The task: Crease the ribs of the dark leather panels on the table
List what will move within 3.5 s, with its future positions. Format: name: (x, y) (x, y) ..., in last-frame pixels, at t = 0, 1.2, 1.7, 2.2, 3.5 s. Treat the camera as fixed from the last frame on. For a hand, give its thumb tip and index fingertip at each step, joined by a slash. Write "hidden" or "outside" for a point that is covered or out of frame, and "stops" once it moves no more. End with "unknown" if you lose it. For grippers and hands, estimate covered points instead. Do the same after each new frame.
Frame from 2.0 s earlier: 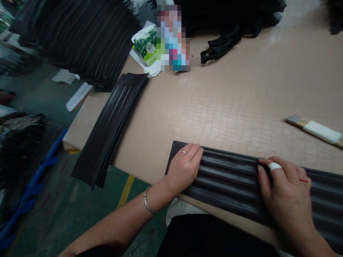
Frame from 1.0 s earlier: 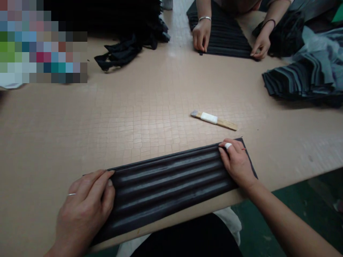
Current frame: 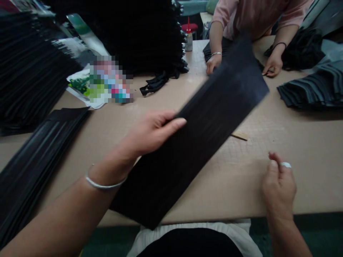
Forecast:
dark ribbed leather panel: (196, 132) (188, 177) (187, 175) (183, 176) (182, 176)
left hand: (178, 125)/(177, 137) (179, 167)/(181, 156) (173, 166)/(175, 157) (135, 177)/(137, 166) (134, 179)/(137, 164)

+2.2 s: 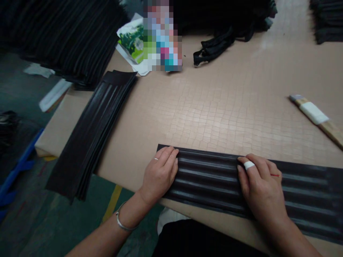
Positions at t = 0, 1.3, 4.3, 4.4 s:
dark ribbed leather panel: (236, 186) (233, 184) (236, 174) (239, 174)
wooden creasing tool with white tape: (319, 120) (319, 120) hidden (312, 108)
left hand: (177, 161)/(181, 151) (175, 163)/(182, 150) (180, 139)/(184, 128) (181, 139)/(186, 128)
right hand: (241, 168)/(239, 159) (314, 178)/(312, 167) unknown

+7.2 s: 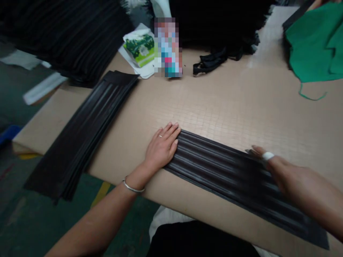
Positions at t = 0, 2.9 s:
wooden creasing tool with white tape: (271, 163) (272, 173)
left hand: (176, 141)/(181, 129) (169, 139)/(176, 128)
right hand: (273, 170)/(255, 153) (269, 179)/(253, 160)

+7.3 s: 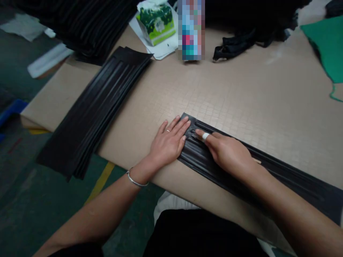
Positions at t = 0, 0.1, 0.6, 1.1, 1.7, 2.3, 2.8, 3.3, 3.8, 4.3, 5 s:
dark ribbed leather panel: (247, 171) (247, 170) (233, 162) (236, 164) (245, 168) (246, 170) (246, 171) (243, 171) (237, 164) (246, 168) (240, 165)
wooden creasing tool with white tape: (226, 148) (223, 145) (301, 177) (262, 162) (223, 148) (334, 227) (278, 212) (227, 177) outside (269, 205) (277, 190)
right hand: (209, 143)/(199, 133) (200, 139)/(191, 131) (260, 166)/(243, 157) unknown

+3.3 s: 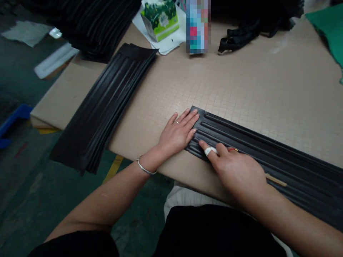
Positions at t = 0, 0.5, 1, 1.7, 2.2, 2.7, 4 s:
dark ribbed leather panel: (256, 158) (248, 154) (259, 156) (252, 154) (249, 154) (249, 164) (250, 160)
wooden creasing tool with white tape: (241, 164) outside (286, 189) (294, 175) (341, 197) outside outside
left hand: (195, 130)/(200, 116) (194, 129)/(199, 114) (195, 130)/(200, 116) (195, 129)/(200, 115) (196, 129)/(201, 114) (206, 149)/(221, 129) (247, 162)/(260, 142)
right hand: (221, 159)/(203, 145) outside/(325, 199) (251, 171)/(235, 154) (259, 171)/(238, 162) unknown

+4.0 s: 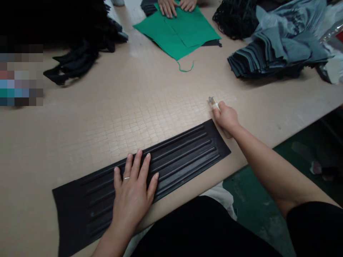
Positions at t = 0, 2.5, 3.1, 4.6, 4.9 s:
dark ribbed leather panel: (153, 173) hidden (152, 147) (153, 171) (156, 169)
wooden creasing tool with white tape: (219, 114) (231, 130) (231, 131) (222, 119) (229, 120)
right hand: (217, 105)/(219, 109) (229, 122)/(232, 125) (228, 123)/(230, 125) (218, 114)/(222, 116) (224, 115)/(226, 119)

